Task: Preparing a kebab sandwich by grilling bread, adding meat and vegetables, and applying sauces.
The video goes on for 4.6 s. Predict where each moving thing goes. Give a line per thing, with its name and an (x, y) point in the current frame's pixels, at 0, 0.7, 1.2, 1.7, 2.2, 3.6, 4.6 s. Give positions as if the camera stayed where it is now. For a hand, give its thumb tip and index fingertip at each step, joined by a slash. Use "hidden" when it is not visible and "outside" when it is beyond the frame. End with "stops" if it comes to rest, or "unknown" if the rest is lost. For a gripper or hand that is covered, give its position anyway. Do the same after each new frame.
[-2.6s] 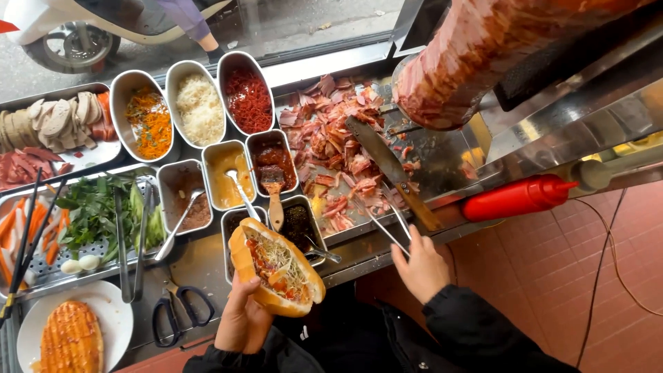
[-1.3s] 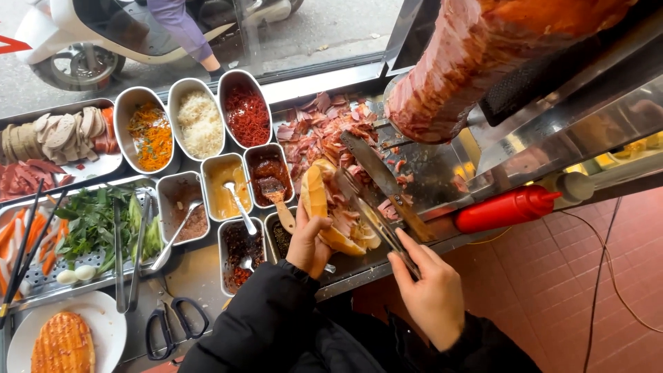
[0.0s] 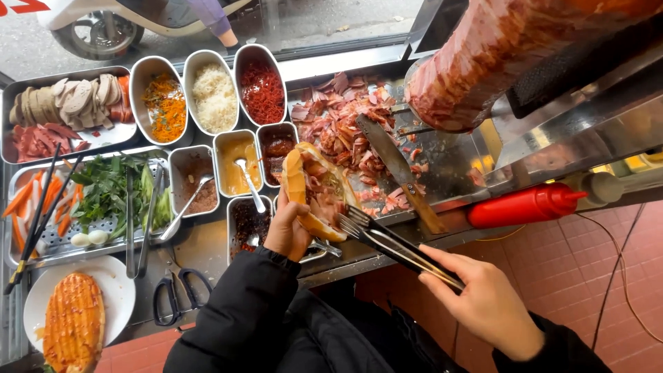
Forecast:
filled baguette sandwich: (317, 193) (311, 197) (313, 207) (316, 208) (244, 226) (162, 258) (134, 237)
slotted serving tongs: (399, 249) (415, 212) (425, 227) (430, 248) (348, 222) (118, 287) (118, 287)
left hand: (306, 212)/(301, 167) (298, 207)/(279, 172) (302, 216)/(282, 184) (305, 222)/(290, 182) (226, 246)/(225, 206) (141, 278)/(138, 245) (102, 252)/(117, 225)
right hand: (423, 280)/(419, 252) (420, 229)/(422, 211) (426, 240)/(426, 222) (438, 260)/(434, 232) (384, 221)/(387, 206) (268, 188)/(256, 193) (230, 313)/(216, 301)

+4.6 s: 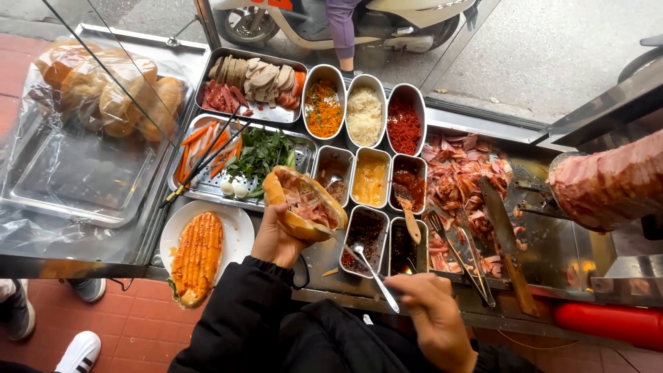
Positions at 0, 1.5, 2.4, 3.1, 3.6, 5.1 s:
filled baguette sandwich: (305, 204) outside outside outside outside hidden
slotted serving tongs: (463, 257) (490, 288) outside outside outside outside
left hand: (287, 206)/(288, 188) outside outside outside outside outside
right hand: (402, 301)/(384, 286) (476, 320)/(484, 311) outside outside outside outside

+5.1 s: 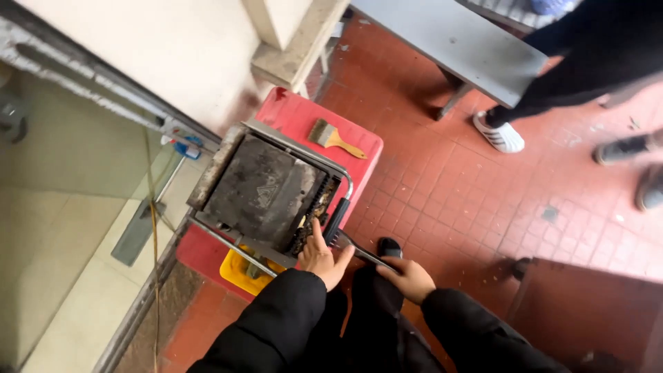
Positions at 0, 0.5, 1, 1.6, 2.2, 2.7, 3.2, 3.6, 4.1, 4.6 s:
slotted serving tongs: (360, 252) outside outside outside stops
right hand: (377, 268)/(376, 261) outside outside outside outside outside outside outside outside outside

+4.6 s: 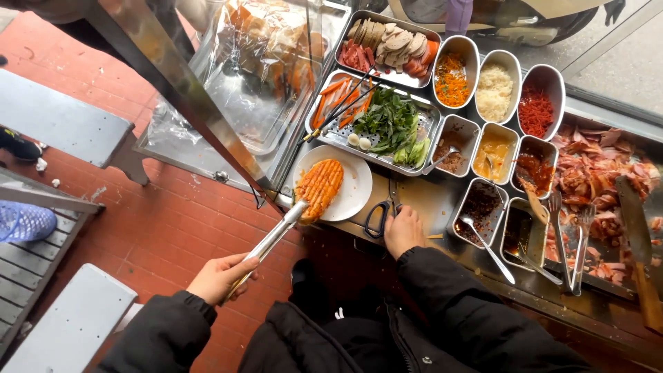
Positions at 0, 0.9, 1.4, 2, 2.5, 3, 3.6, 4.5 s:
plain steel tongs: (268, 243) (234, 257) (233, 254) (239, 236) (237, 238) (231, 243) (236, 239) (238, 238)
black-handled scissors: (391, 209) (386, 243) (375, 226) (371, 217) (379, 233) (365, 227) (361, 219) (362, 220)
flat grilled sandwich: (318, 190) (308, 202) (314, 209) (314, 200) (309, 193) (306, 198) (312, 201) (313, 203)
left hand: (257, 259)/(263, 269) (209, 279)/(210, 296) (212, 267)/(230, 268) (221, 246)/(232, 250) (212, 253)/(219, 262) (213, 259)/(221, 265) (218, 251)/(233, 245) (219, 246)/(233, 246)
right hand: (389, 218)/(401, 211) (410, 249)/(379, 250) (386, 225)/(364, 232) (366, 220)/(372, 225) (373, 233)/(369, 243) (372, 229)/(359, 238) (366, 215)/(361, 226) (361, 216)/(362, 228)

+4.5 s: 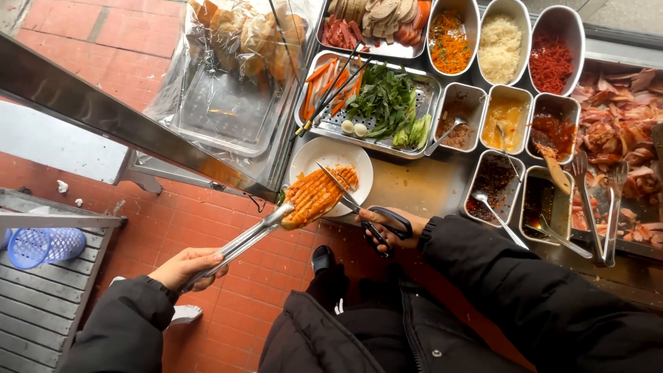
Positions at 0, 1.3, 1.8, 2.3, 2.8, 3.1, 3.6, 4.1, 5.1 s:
plain steel tongs: (240, 245) (236, 247) (245, 237) (244, 237) (241, 237) (241, 237) (253, 232) (252, 230) (242, 251)
black-handled scissors: (362, 212) (355, 223) (358, 222) (354, 219) (352, 213) (357, 227) (347, 216) (342, 214) (347, 230)
flat grilled sandwich: (313, 197) (310, 199) (313, 194) (308, 192) (299, 190) (298, 190) (313, 192) (308, 191) (293, 215)
left hand: (220, 258)/(235, 254) (215, 261)/(233, 255) (224, 249)/(240, 249) (223, 250)/(237, 251) (222, 251)/(238, 246) (222, 251)/(237, 245) (229, 244)/(241, 247) (234, 239)/(246, 243) (223, 264)/(235, 267)
right hand: (359, 209)/(363, 219) (356, 224)/(354, 236) (348, 222)/(357, 231) (337, 221)/(353, 229) (345, 214)/(356, 228) (353, 229)/(358, 242) (340, 220)/(349, 231) (331, 221)/(344, 230) (342, 234)/(350, 247)

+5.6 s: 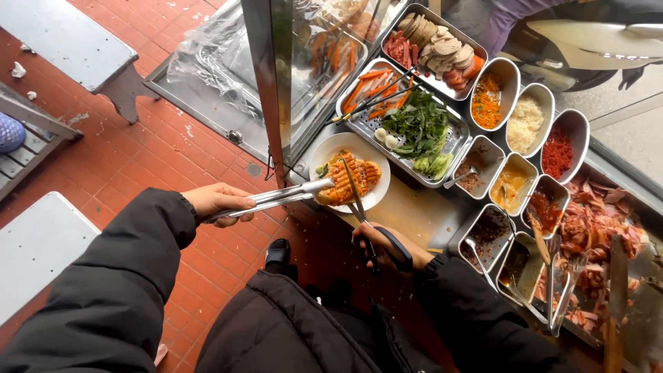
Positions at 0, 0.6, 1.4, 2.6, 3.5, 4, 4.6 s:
plain steel tongs: (275, 198) (283, 185) (284, 183) (299, 201) (292, 189) (305, 205) (361, 222)
black-handled scissors: (365, 220) (369, 207) (372, 211) (366, 219) (361, 211) (398, 258) (385, 222)
flat grilled sandwich: (337, 183) (344, 174) (346, 174) (351, 173) stops
left hand: (249, 203)/(261, 206) (265, 186)/(272, 193) (269, 183)/(267, 194) (278, 220)/(283, 215) (273, 209)/(278, 201) (294, 230)/(286, 212) (325, 247)/(330, 224)
right hand: (360, 225)/(355, 235) (365, 205)/(362, 221) (361, 213)/(368, 225) (354, 219)/(354, 229) (353, 212)/(358, 227) (382, 267)/(386, 265) (378, 227)/(371, 228)

